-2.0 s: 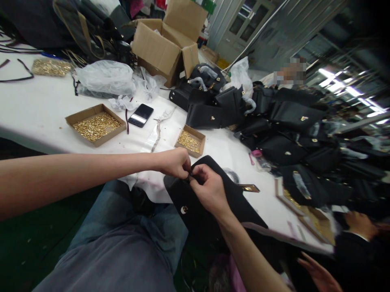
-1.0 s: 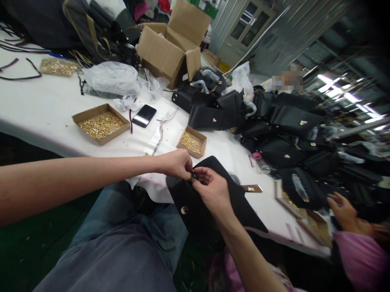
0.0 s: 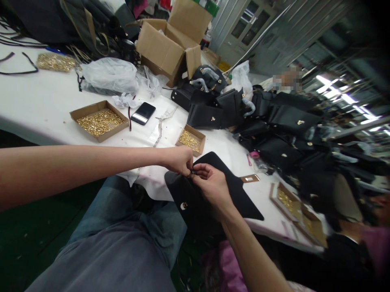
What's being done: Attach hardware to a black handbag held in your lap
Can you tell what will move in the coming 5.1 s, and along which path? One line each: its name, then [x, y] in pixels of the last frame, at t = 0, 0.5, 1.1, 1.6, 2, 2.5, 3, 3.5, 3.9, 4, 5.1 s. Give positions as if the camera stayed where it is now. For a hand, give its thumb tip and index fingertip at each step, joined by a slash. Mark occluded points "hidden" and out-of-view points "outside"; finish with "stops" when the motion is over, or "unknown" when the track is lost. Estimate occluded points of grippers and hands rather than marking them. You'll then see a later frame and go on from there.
black handbag with gold clasp: [207, 198] [208, 197] [208, 196] [209, 197] [210, 195] [212, 194] [223, 187] [234, 189] [241, 197] stops
left hand: [188, 173]/[183, 173] [188, 172]/[184, 172] [189, 171]/[185, 170] [190, 171]/[187, 171] [185, 187]/[194, 174] [182, 190]/[189, 170] [203, 193]/[198, 175] [217, 194]/[205, 178] [210, 188]/[211, 192] [209, 186]/[210, 191] [211, 184]/[209, 190]
right hand: [189, 175]/[194, 169] [191, 175]/[195, 169] [191, 174]/[194, 168] [192, 171]/[196, 167] [194, 172]/[196, 166] [194, 173]/[193, 165] [205, 181]/[200, 171] [215, 186]/[212, 177] [218, 188]/[216, 179] [219, 188]/[217, 179] [223, 190]/[221, 181]

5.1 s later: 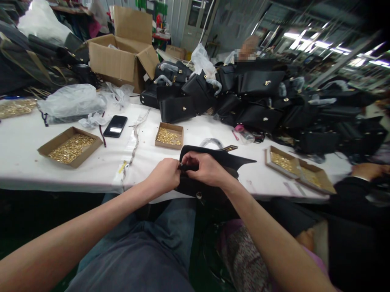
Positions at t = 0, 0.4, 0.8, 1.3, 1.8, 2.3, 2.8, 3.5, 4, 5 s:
black handbag with gold clasp: [206, 176] [204, 174] [199, 173] [194, 173] [190, 174] [187, 175] stops
left hand: [178, 171]/[178, 177] [176, 169]/[177, 172] [174, 169]/[174, 174] [171, 169]/[172, 176] [169, 169]/[172, 174] [167, 172]/[172, 174] [165, 172]/[171, 175] [165, 174]/[166, 178] stops
right hand: [189, 172]/[183, 165] [185, 170]/[181, 163] [180, 170]/[177, 164] [177, 170]/[175, 163] [178, 168]/[177, 172] [171, 173]/[172, 174] [173, 171]/[172, 173] [175, 171]/[173, 172] [174, 172]/[174, 166] [174, 173]/[172, 167]

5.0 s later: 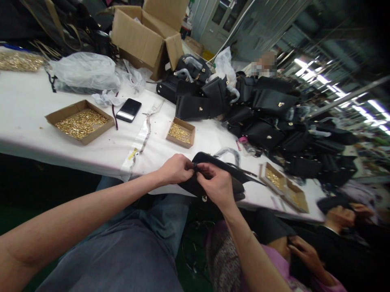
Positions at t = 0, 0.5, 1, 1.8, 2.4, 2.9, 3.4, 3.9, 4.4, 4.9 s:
left hand: [191, 172]/[188, 176] [192, 172]/[190, 175] [192, 172]/[192, 174] [193, 170]/[194, 174] [195, 168]/[194, 173] [192, 172]/[188, 176] [194, 171]/[193, 174] [194, 171]/[194, 174] [194, 172]/[193, 173] [193, 171]/[194, 167]

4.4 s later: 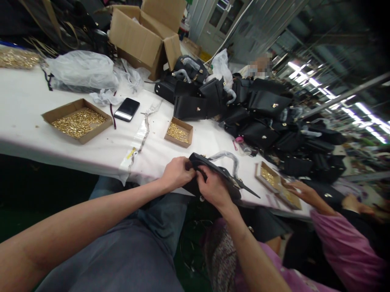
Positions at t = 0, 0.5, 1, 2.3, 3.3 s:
black handbag with gold clasp: [211, 179] [214, 179] [217, 178] [214, 176] [223, 180]
left hand: [193, 170]/[192, 171] [192, 170]/[193, 165] [194, 171]/[205, 166] [194, 167]/[195, 170] [200, 168]/[204, 170]
right hand: [199, 172]/[196, 167] [201, 172]/[196, 169] [202, 171]/[198, 173] [207, 174]/[199, 166] [209, 166]/[202, 166]

